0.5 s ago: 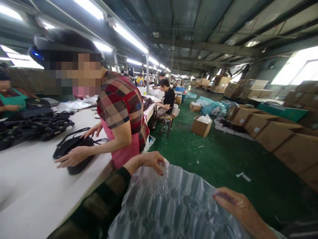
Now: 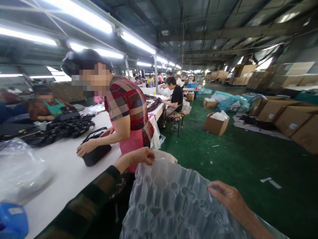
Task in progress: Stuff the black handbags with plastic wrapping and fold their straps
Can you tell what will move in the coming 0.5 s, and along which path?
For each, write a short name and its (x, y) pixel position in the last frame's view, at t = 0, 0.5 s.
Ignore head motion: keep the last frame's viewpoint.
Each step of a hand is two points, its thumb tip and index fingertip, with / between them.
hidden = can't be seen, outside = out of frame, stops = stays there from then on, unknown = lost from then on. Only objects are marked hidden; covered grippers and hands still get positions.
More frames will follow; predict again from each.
long air-cushion plastic sheet: (171, 202) (179, 204)
left hand: (150, 167)/(154, 164) (186, 179)/(185, 177)

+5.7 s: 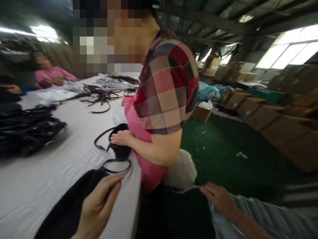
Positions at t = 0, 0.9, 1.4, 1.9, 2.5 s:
long air-cushion plastic sheet: (253, 218) outside (267, 232) (294, 237) outside
thin plastic strip: hidden (190, 208) (172, 228) outside hidden
left hand: (119, 186)/(122, 178) (195, 228)/(189, 231) unknown
right hand: (204, 191)/(208, 202) (263, 174)/(252, 174) (301, 180)/(292, 181) outside/(308, 166) (265, 172)/(256, 160)

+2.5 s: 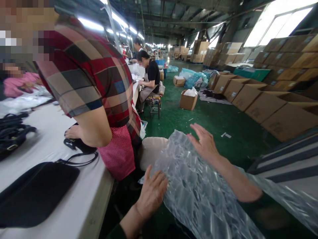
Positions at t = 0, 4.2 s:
long air-cushion plastic sheet: (199, 186) (205, 208)
left hand: (167, 183)/(169, 182) (123, 207)/(130, 195)
right hand: (188, 138)/(188, 130) (114, 202)/(117, 208)

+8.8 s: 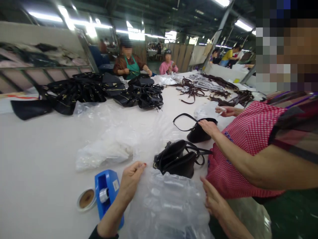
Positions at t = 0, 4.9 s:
air-cushion stuffing piece: (166, 206) (187, 167)
black handbag with straps: (176, 160) (168, 161)
left hand: (146, 166)/(147, 171) (180, 193)/(183, 179)

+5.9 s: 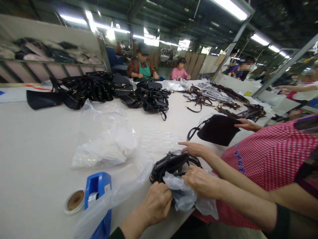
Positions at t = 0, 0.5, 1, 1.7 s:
air-cushion stuffing piece: (184, 191) (180, 194) (185, 190) (187, 201)
left hand: (169, 198)/(170, 202) (180, 207)/(182, 199) (174, 198)/(176, 184) (177, 193)/(178, 193)
right hand: (188, 184)/(189, 189) (183, 190)/(182, 189) (193, 200)/(184, 175) (189, 190)/(183, 191)

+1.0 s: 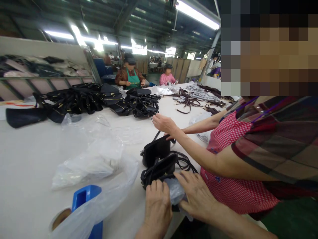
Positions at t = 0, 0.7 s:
air-cushion stuffing piece: (175, 191) (178, 202)
left hand: (165, 201)/(166, 186) (167, 195)/(169, 195)
right hand: (183, 200)/(173, 176) (180, 191)/(174, 193)

